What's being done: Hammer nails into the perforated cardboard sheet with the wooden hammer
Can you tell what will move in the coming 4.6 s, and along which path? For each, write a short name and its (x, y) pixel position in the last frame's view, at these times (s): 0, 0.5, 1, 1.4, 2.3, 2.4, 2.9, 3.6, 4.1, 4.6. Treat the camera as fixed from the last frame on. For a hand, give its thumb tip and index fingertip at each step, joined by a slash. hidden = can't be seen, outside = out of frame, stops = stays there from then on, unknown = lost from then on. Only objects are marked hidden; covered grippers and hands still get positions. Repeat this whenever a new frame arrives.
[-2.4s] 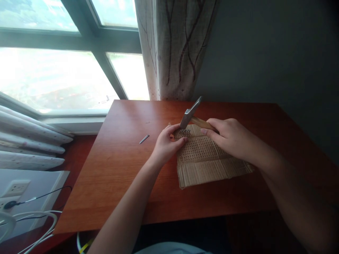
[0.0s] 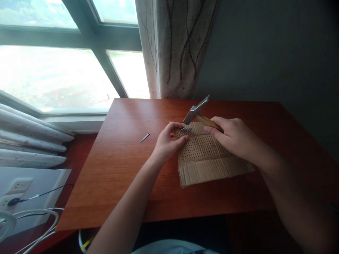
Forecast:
hammer with wooden handle: (202, 119) (290, 96) (295, 102) (299, 103) (301, 104) (302, 104) (301, 105) (238, 124) (245, 120) (246, 125)
perforated cardboard sheet: (209, 152) (209, 152) (209, 152) (209, 152) (209, 152) (209, 152) (209, 152) (209, 151) (214, 152) (217, 156)
small steel nail: (145, 137) (145, 137) (145, 137) (145, 137) (147, 137) (148, 137) (152, 139) (170, 136) (172, 136) (174, 138)
left hand: (189, 138)/(183, 130) (183, 129)/(178, 119) (165, 123)/(163, 117) (144, 137)/(144, 138) (147, 136)/(145, 140) (147, 137)/(146, 140) (151, 139)/(150, 140) (176, 136)/(174, 138) (178, 136)/(174, 138) (181, 139)/(177, 140)
right hand: (207, 128)/(216, 135) (261, 104)/(262, 111) (269, 106)/(266, 116) (271, 107)/(268, 118) (272, 107)/(268, 119) (272, 107)/(268, 119) (271, 108)/(267, 119) (232, 129)/(233, 137) (235, 127)/(234, 133) (237, 131)/(236, 138)

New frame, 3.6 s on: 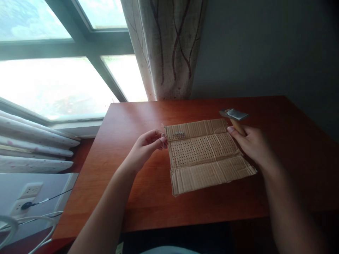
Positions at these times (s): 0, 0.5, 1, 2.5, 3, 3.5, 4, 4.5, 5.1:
hammer with wooden handle: (236, 123) (243, 119) (244, 124) (238, 130) (223, 142) stops
perforated cardboard sheet: (206, 153) (210, 155) (214, 159) (210, 158) stops
small steel nail: (163, 140) (164, 140) (167, 141) (171, 132) stops
left hand: (168, 140)/(167, 142) (169, 140)/(166, 141) (173, 143)/(170, 144) (174, 134)/(172, 133) (173, 134)/(173, 135) (175, 136)/(174, 135) stops
right hand: (229, 129)/(232, 138) (232, 127)/(232, 134) (234, 131)/(235, 138) (230, 138)/(237, 144) (219, 149)/(229, 159) stops

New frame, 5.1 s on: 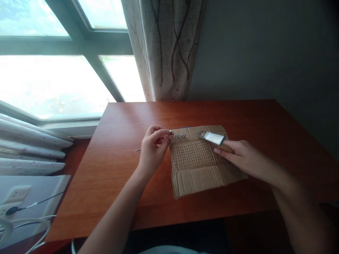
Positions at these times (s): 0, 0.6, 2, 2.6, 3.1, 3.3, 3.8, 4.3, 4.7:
hammer with wooden handle: (219, 143) (215, 139) (189, 123) (192, 122) (190, 124) (191, 123) (190, 124) (185, 124) (186, 125)
left hand: (173, 137)/(172, 136) (174, 138)/(175, 137) (174, 138)/(175, 137) (175, 138)/(176, 136) (176, 140)/(172, 130) (177, 144)/(174, 132) (183, 147)/(178, 134) stops
right hand: (215, 150)/(225, 159) (213, 148)/(218, 153) (194, 134)/(209, 143) stops

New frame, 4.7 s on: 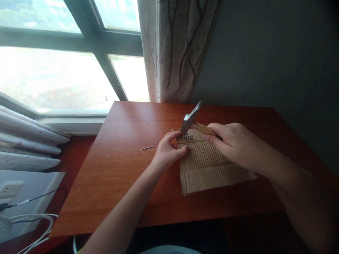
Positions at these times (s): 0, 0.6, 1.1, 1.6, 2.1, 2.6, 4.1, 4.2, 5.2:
hammer with wooden handle: (197, 126) (199, 126) (201, 124) (211, 123) (202, 126) (205, 125) (228, 117) (261, 111) (313, 128)
left hand: (190, 147)/(185, 134) (188, 147)/(188, 135) (189, 147)/(188, 136) (189, 147)/(187, 133) (189, 147)/(188, 135) (188, 147)/(188, 135) (189, 148)/(187, 132) (189, 145)/(184, 127) (152, 143)/(151, 142)
right hand: (204, 135)/(218, 143) (206, 135)/(219, 145) (206, 134)/(218, 144) (214, 134)/(226, 144) (209, 136)/(221, 146) (208, 136)/(218, 146) (223, 128)/(231, 136) (243, 119)/(249, 127) (273, 126)/(275, 140)

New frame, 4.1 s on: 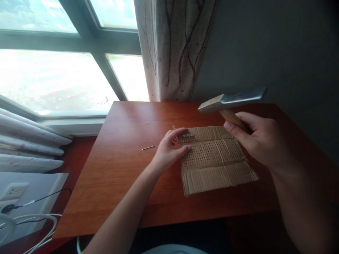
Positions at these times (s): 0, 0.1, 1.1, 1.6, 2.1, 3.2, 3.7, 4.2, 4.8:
hammer with wooden handle: (229, 115) (265, 107) (320, 125) (325, 127) (323, 126) (318, 125) stops
small steel nail: (148, 147) (148, 147) (148, 147) (150, 146) (156, 141) (177, 131) (177, 132) stops
left hand: (190, 147)/(188, 131) (190, 144)/(184, 126) (152, 143)/(151, 142) (146, 149)/(145, 152) (159, 145)/(157, 144) (181, 135)/(180, 134) stops
right hand: (225, 127)/(233, 134) (246, 117)/(251, 125) (277, 123)/(279, 138) (281, 123)/(284, 138) (280, 123)/(283, 138) (280, 122)/(280, 137) (277, 123)/(277, 138) stops

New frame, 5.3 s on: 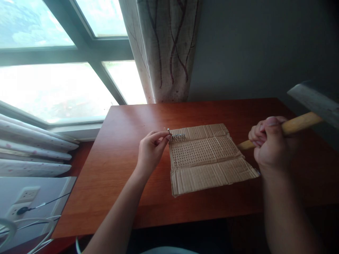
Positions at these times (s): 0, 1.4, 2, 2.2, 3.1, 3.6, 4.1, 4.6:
hammer with wooden handle: (307, 120) (193, 119) (186, 122) (186, 124) (188, 119) (189, 117) (183, 125) (185, 124)
right hand: (264, 120)/(267, 134) (198, 129)/(213, 137) (191, 130)/(206, 138) (191, 131)/(205, 139) (191, 129)/(206, 137) (191, 128)/(209, 136) (189, 132)/(204, 139) (189, 133)/(203, 140)

